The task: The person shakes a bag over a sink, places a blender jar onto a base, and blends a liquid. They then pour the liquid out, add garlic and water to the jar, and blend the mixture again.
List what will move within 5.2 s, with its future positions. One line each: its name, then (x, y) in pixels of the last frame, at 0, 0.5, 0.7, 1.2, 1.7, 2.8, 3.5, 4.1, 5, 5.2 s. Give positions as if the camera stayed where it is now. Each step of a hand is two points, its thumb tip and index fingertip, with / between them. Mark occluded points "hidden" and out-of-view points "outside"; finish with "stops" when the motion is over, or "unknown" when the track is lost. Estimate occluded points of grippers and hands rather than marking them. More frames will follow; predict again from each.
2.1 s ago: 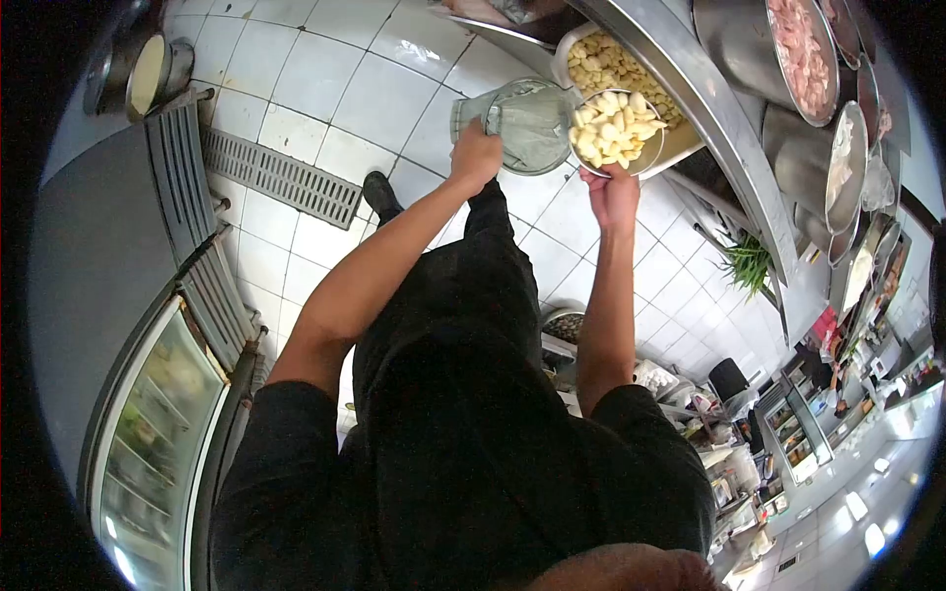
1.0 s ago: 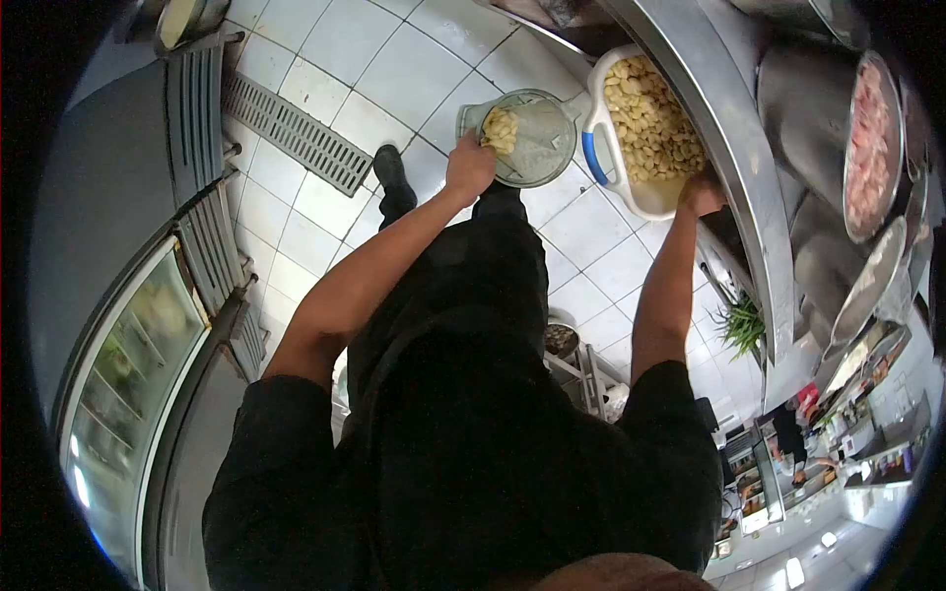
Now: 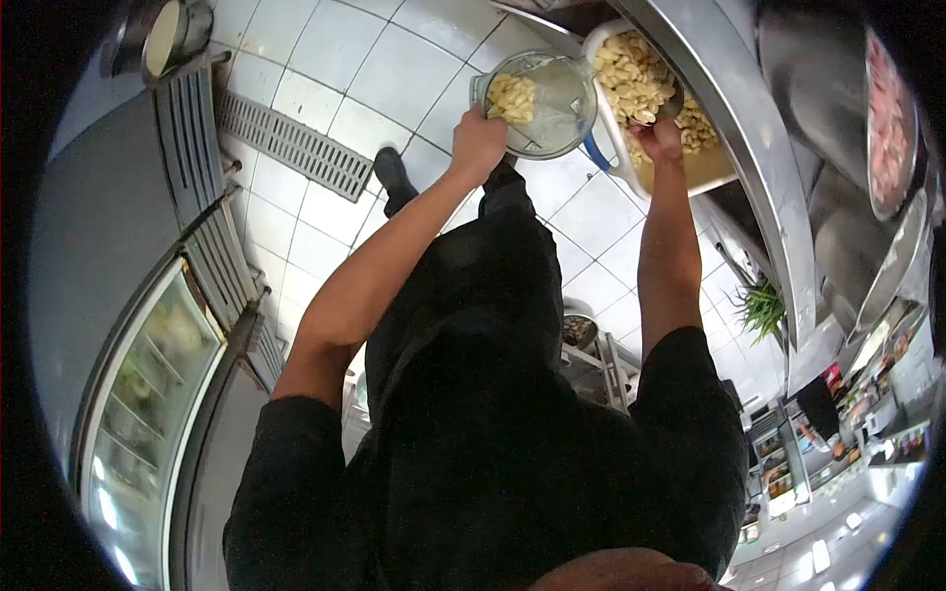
clear blender jar: (535, 103) (529, 119) (528, 124) (510, 129) (521, 126) (533, 129) (505, 161) (93, 133) hidden hidden
small steel bowl: (658, 100) (670, 121) (644, 133) (569, 145) (691, 129) (647, 159) (672, 203) (632, 177) hidden hidden
left hand: (496, 123)/(491, 116) (490, 136)/(488, 129) (488, 138)/(484, 129) (480, 146)/(476, 132) (482, 144)/(480, 131) (491, 144)/(488, 137) (452, 191)/(456, 182) (108, 214)/(115, 199) unknown
right hand: (654, 103)/(642, 97) (664, 143)/(658, 127) (636, 155)/(638, 133) (570, 188)/(613, 152) (671, 137)/(713, 138) (632, 187)/(651, 159) (649, 220)/(675, 202) (351, 69)/(353, 65) unknown

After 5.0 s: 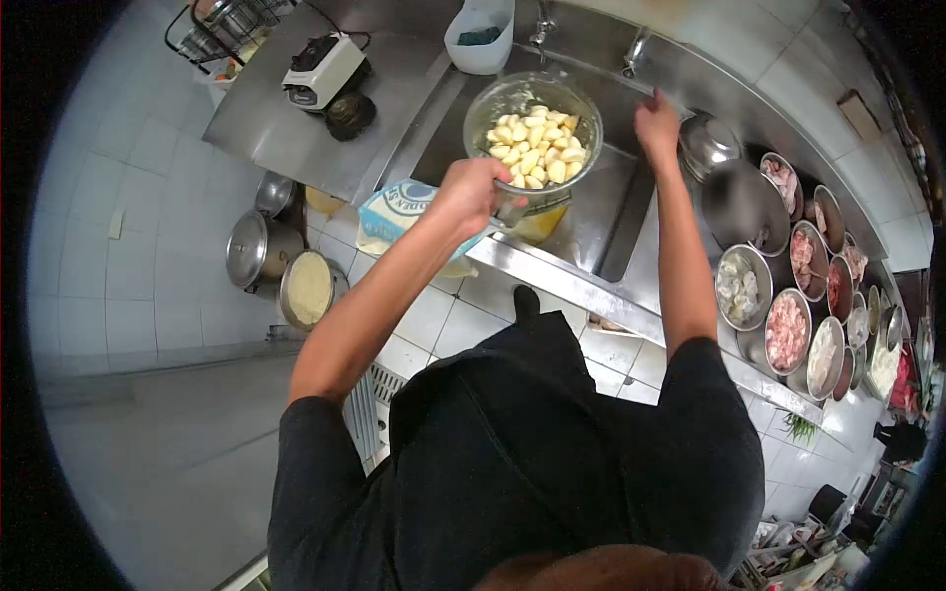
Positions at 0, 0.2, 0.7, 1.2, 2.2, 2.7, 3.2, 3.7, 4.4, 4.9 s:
clear blender jar: (534, 142) (550, 130) (580, 133) (581, 140) (588, 130) (590, 130) (587, 130) (587, 125) (579, 142) (574, 143)
left hand: (508, 171)/(517, 162) (527, 151)/(532, 149) (564, 150)/(571, 146) (568, 157)/(575, 165) (576, 146)/(585, 159) (573, 137)/(575, 160) (534, 114)/(532, 126) (514, 107)/(514, 120) (509, 101)/(513, 114) (524, 86)/(537, 110)
right hand: (640, 103)/(660, 89) (619, 73)/(638, 57) (608, 145)/(597, 172) (577, 158)/(586, 184) (589, 157)/(610, 176) (595, 154)/(607, 167) (600, 148)/(615, 158) (601, 141)/(615, 151) (598, 146)/(604, 150) (593, 150)/(600, 154)

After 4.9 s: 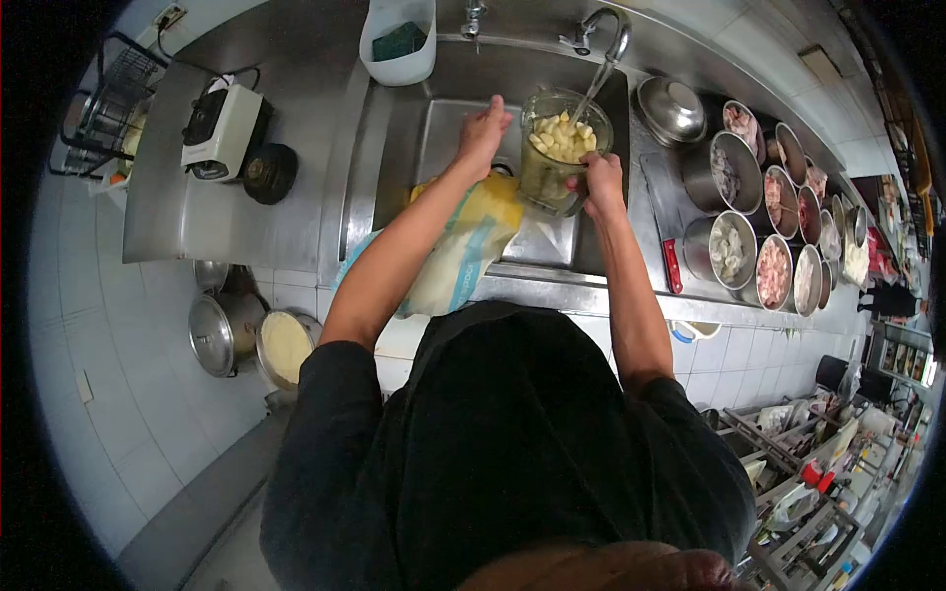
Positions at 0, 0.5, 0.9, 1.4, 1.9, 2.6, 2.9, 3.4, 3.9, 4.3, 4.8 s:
clear blender jar: (562, 148) (560, 148) (564, 144) (571, 143) (576, 146) (561, 146) (547, 157) (368, 200) (189, 221) (98, 195) (95, 166)
chrome faucet handle: (571, 41) (571, 41) (571, 41) (570, 41) (573, 43) (590, 41) (566, 43) hidden hidden hidden hidden
left hand: (499, 96)/(510, 115) (516, 81)/(524, 100) (520, 56)/(527, 73) (557, 27)/(551, 44) (561, 22)/(559, 35) (591, 54)/(584, 60) (480, 47)/(478, 57) (216, 248)/(226, 251) (185, 186)/(190, 192) (186, 162)/(190, 158) (175, 174)/(182, 167)
right hand: (585, 154)/(590, 155) (585, 156)/(588, 155) (586, 155)/(589, 155) (591, 156)/(595, 154) (594, 158)/(597, 156) (592, 154)/(593, 150) (591, 155)/(593, 152) (509, 149)/(503, 156) (296, 115)/(302, 122) (138, 102)/(153, 103) (125, 94)/(141, 84)

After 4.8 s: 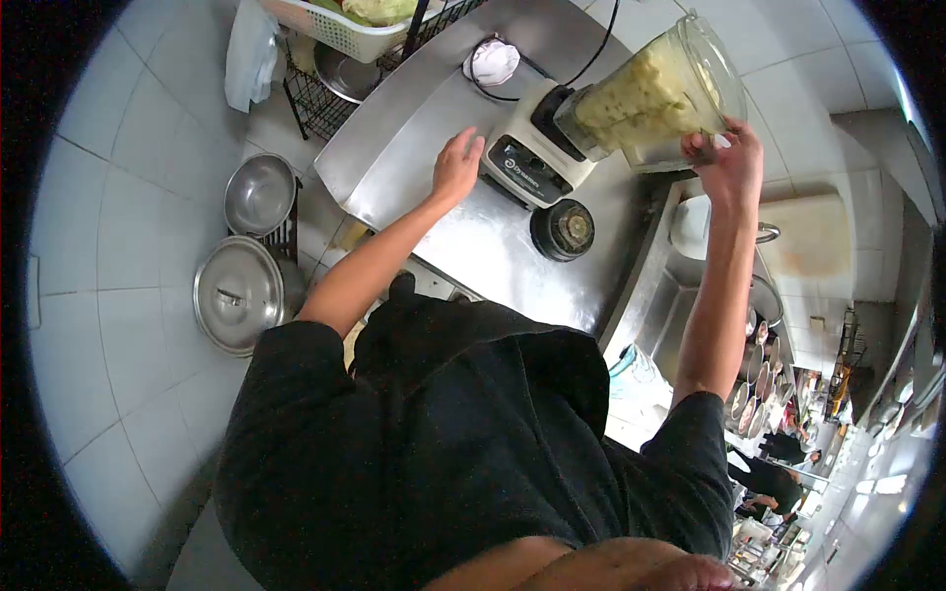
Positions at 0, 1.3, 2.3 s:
clear blender jar: (653, 96) (683, 111) (683, 111)
black blender lid: (562, 229) (562, 229) (738, 61)

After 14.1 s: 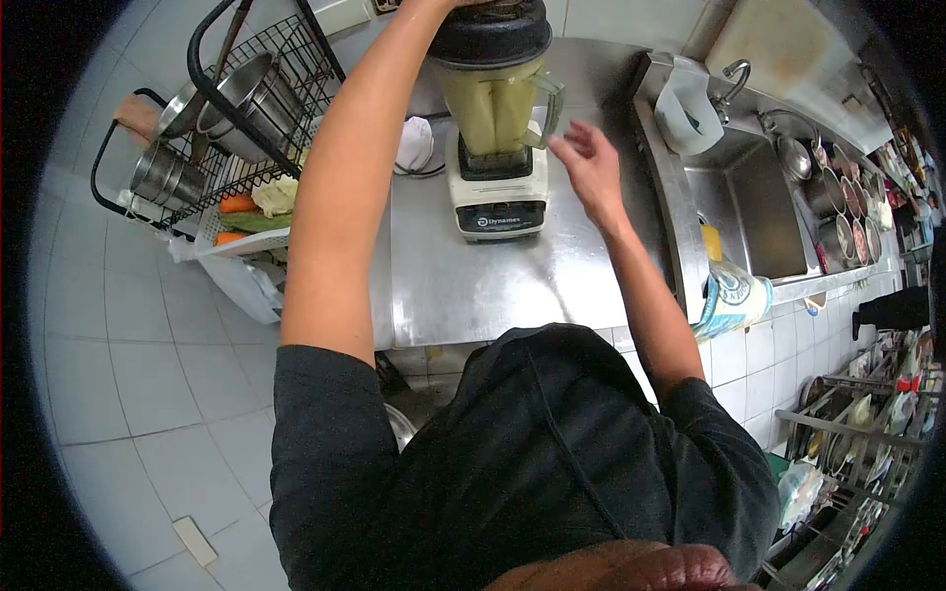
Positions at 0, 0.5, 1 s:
clear blender jar: (492, 100) (485, 103) (536, 85)
black blender lid: (489, 33) (475, 26) (584, 10)

